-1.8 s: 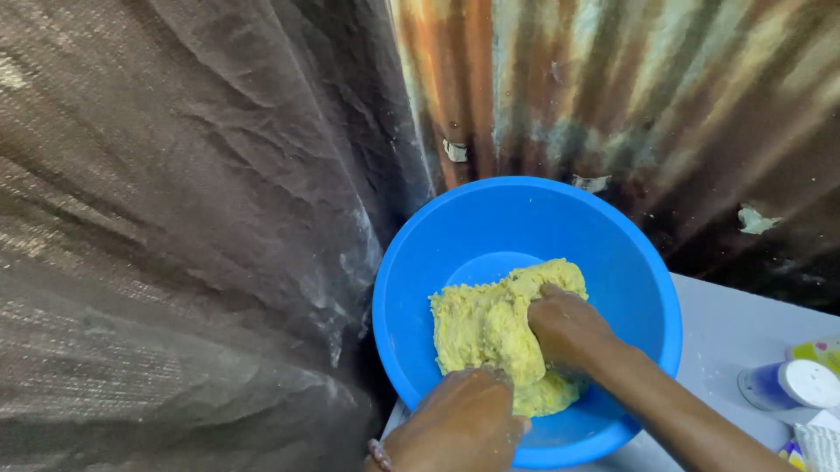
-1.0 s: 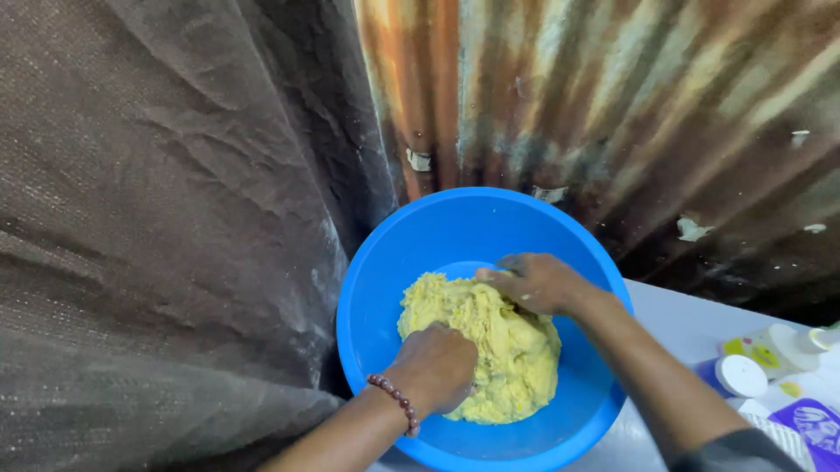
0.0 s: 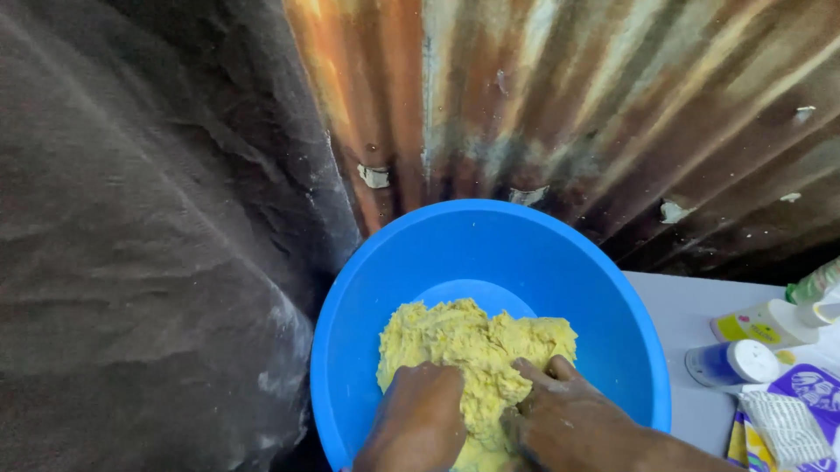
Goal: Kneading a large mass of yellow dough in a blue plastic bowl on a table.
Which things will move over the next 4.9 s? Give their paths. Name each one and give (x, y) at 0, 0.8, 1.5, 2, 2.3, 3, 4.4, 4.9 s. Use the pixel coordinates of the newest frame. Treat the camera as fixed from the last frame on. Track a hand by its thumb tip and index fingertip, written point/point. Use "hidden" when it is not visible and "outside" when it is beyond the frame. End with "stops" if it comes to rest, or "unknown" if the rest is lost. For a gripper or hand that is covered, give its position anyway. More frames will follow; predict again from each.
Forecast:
yellow dough: (476, 361) (463, 406) (542, 401) (542, 424) (537, 416) (535, 433) (517, 412) (516, 429)
left hand: (444, 400)/(445, 416) outside (545, 366)/(470, 317) (550, 381)/(448, 321) (540, 364)/(456, 305) (478, 299)/(472, 304) (526, 436)/(388, 354) (433, 409)/(442, 351)
right hand: (519, 455)/(536, 435) (529, 439)/(560, 435) (589, 348)/(578, 364) (557, 327)/(567, 323) (556, 293)/(543, 311) (516, 347)/(516, 323) (481, 363)/(477, 333) outside/(542, 456)

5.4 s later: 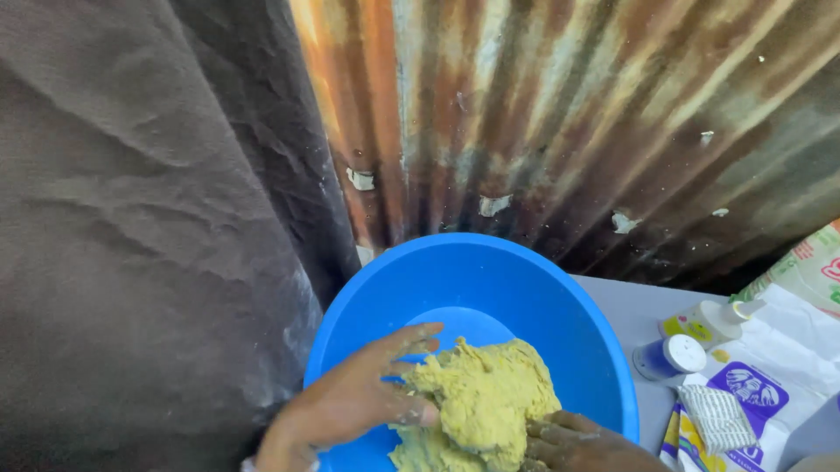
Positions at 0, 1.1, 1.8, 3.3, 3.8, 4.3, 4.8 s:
yellow dough: (482, 404) (478, 401) (456, 380) (474, 370) (466, 389) (471, 413) (475, 414)
left hand: (431, 390)/(439, 315) (512, 410)/(467, 359) (453, 461)/(430, 468) (427, 392)/(436, 406) (454, 449)/(440, 409) (494, 386)/(434, 326) (492, 348)/(427, 314)
right hand: outside/(525, 467) (480, 426)/(490, 401) (510, 423)/(521, 422) (501, 466)/(506, 446) (502, 438)/(516, 426) (506, 369)/(503, 381) (513, 324)/(523, 318)

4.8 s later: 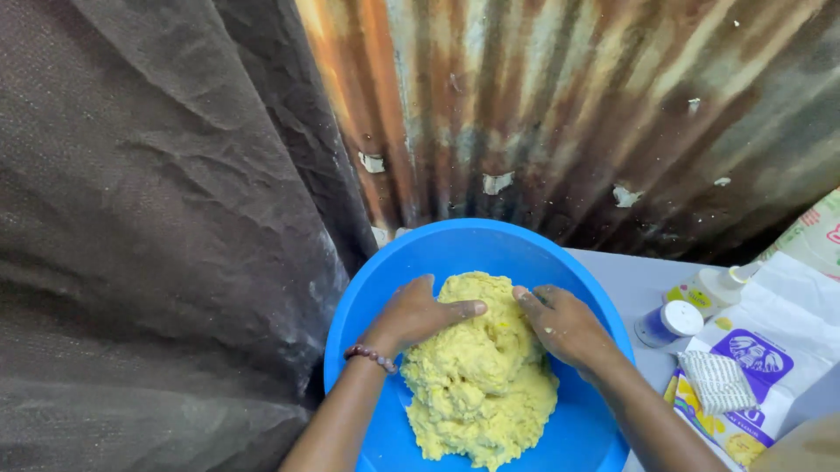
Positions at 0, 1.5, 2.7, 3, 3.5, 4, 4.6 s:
yellow dough: (479, 370) (468, 353) (465, 344) (475, 353) (468, 343) (459, 344) (453, 347)
left hand: (491, 306)/(436, 283) (465, 357)/(446, 278) (457, 321)/(447, 276) (418, 321)/(432, 281) (426, 323)/(428, 260) (457, 316)/(429, 263) (488, 434)/(468, 380)
right hand: (512, 287)/(527, 286) (477, 316)/(466, 284) (481, 335)/(461, 277) (521, 421)/(486, 355) (497, 412)/(496, 395) (479, 377)/(488, 371) (486, 340)/(499, 355)

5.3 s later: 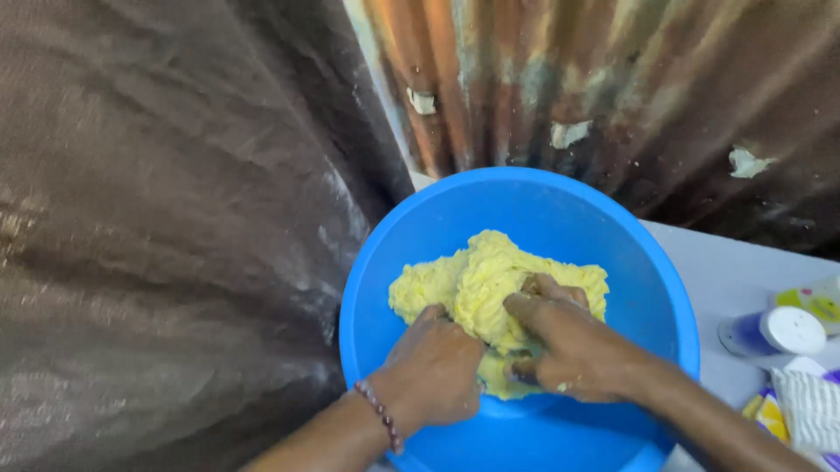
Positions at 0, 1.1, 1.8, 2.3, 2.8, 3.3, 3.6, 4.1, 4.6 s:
yellow dough: (496, 299) (504, 301) (510, 310) (500, 328) (521, 334) (514, 331) (515, 338) (523, 335) (528, 312)
left hand: (472, 378)/(454, 389) (475, 375)/(451, 368) (488, 340)/(479, 234) (498, 333)/(433, 266) (541, 295)/(509, 250) (532, 235)/(500, 241) (515, 214)/(522, 226) (511, 353)/(530, 268) (527, 337)/(530, 240)
right hand: (508, 365)/(523, 341) (509, 381)/(529, 381) (518, 376)/(531, 376) (548, 375)/(526, 345) (563, 233)/(584, 280) (518, 260)/(531, 261) (510, 311)/(537, 250) (540, 289)/(546, 266) (573, 259)/(573, 210)

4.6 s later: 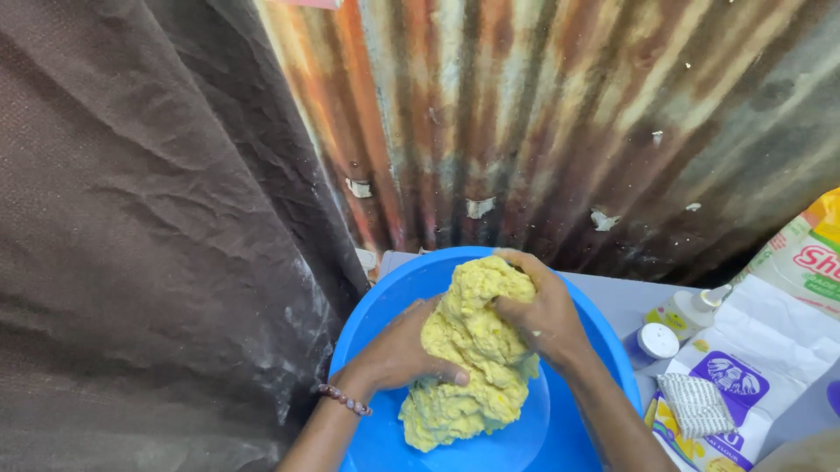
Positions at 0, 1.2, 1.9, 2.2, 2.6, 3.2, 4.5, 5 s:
yellow dough: (472, 354) (461, 353) (469, 350) (455, 358) (458, 340) (458, 341) (478, 355) (491, 375)
blue plastic bowl: (484, 388) (489, 379) (497, 388) (497, 388) (497, 388) (497, 388) (498, 396) (519, 399)
left hand: (475, 372)/(465, 293) (458, 348)/(426, 296) (499, 422)/(451, 354) (539, 467)/(485, 396) (477, 432)/(475, 435) (439, 393)/(446, 403) (461, 379)/(434, 290) (472, 388)/(422, 321)
right hand: (500, 304)/(494, 265) (470, 418)/(494, 420) (499, 365)/(504, 356) (506, 363)/(502, 345) (485, 374)/(506, 374) (453, 344)/(468, 347) (480, 423)/(507, 409) (560, 294)/(547, 309)

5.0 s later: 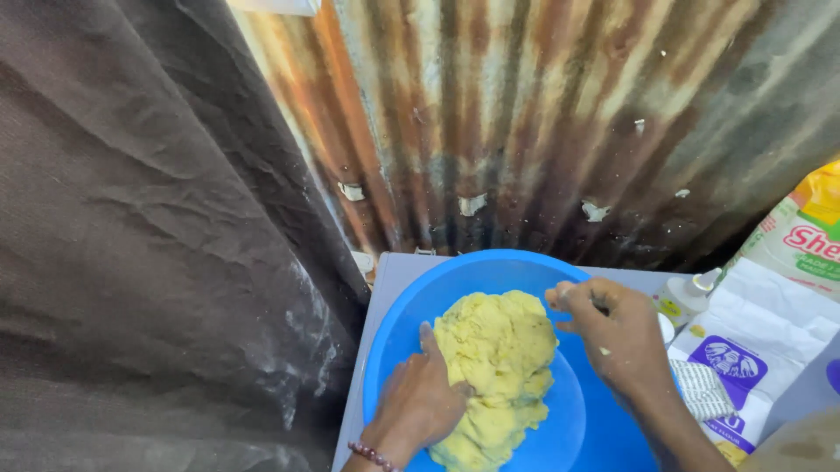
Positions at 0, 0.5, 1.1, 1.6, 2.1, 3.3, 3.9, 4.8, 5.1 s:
yellow dough: (492, 374) (505, 373) (504, 377) (506, 379) (534, 377) (529, 381) (515, 366) (495, 391) (505, 371)
blue plastic bowl: (522, 396) (536, 389) (532, 390) (532, 390) (532, 390) (532, 390) (532, 390) (516, 387) (523, 377)
left hand: (475, 387)/(423, 324) (510, 351)/(439, 304) (479, 303)/(448, 300) (492, 309)/(469, 299) (506, 313)/(510, 311) (489, 341)/(489, 288) (564, 338)/(524, 270) outside/(505, 404) (468, 424)/(463, 422)
right hand: (555, 291)/(544, 306) (535, 286)/(530, 326) (520, 294)/(557, 320) (511, 325)/(547, 301) (551, 323)/(552, 324) outside/(534, 440) (544, 440)/(559, 438) (540, 429)/(547, 413) (540, 430)/(549, 410)

